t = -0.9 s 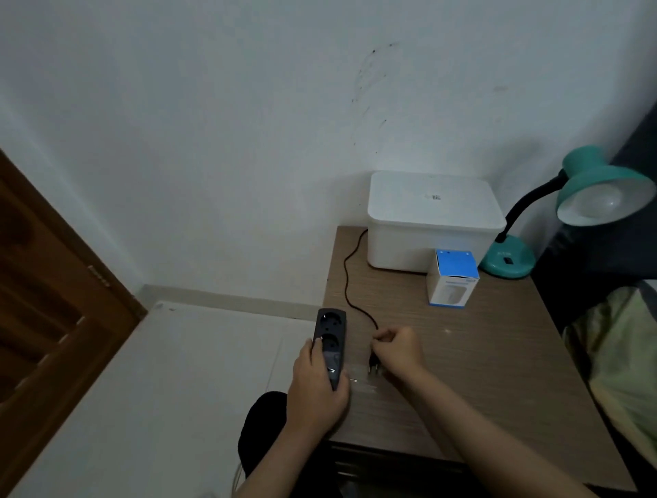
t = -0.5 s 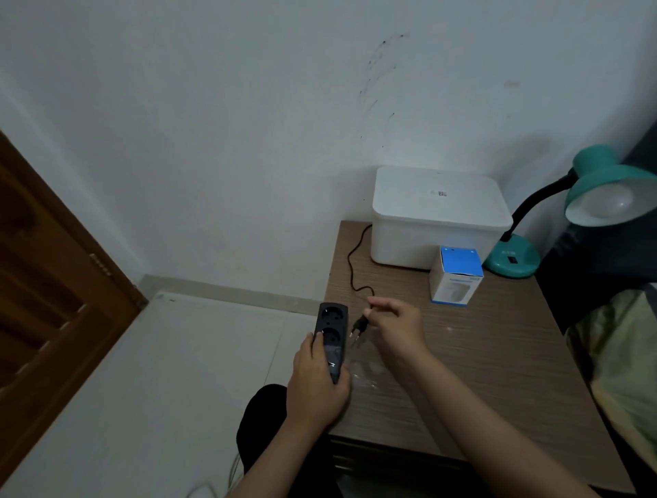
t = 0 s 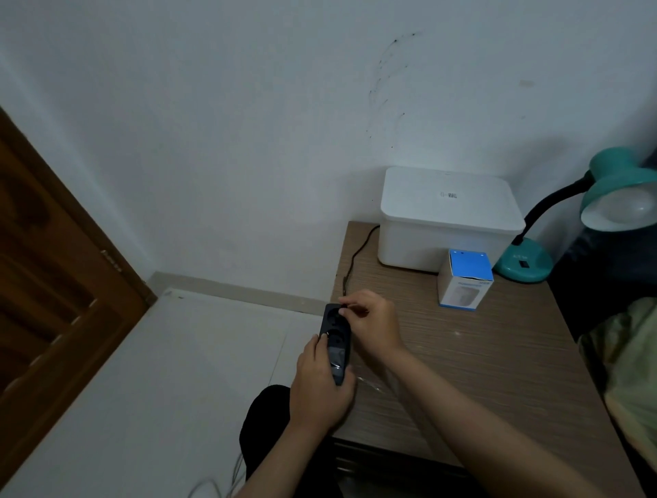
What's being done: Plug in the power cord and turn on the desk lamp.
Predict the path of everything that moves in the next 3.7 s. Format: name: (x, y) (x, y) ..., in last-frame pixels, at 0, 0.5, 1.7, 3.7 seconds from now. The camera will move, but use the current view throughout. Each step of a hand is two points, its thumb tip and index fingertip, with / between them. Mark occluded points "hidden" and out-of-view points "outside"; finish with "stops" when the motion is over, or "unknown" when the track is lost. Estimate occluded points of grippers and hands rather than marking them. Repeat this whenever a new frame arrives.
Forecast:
left hand: (352, 365)/(327, 331) (352, 366)/(326, 333) (357, 369)/(333, 337) (516, 302)/(508, 271)
right hand: (342, 310)/(338, 301) (334, 312)/(328, 302) (409, 343)/(399, 330) (526, 282)/(526, 267)

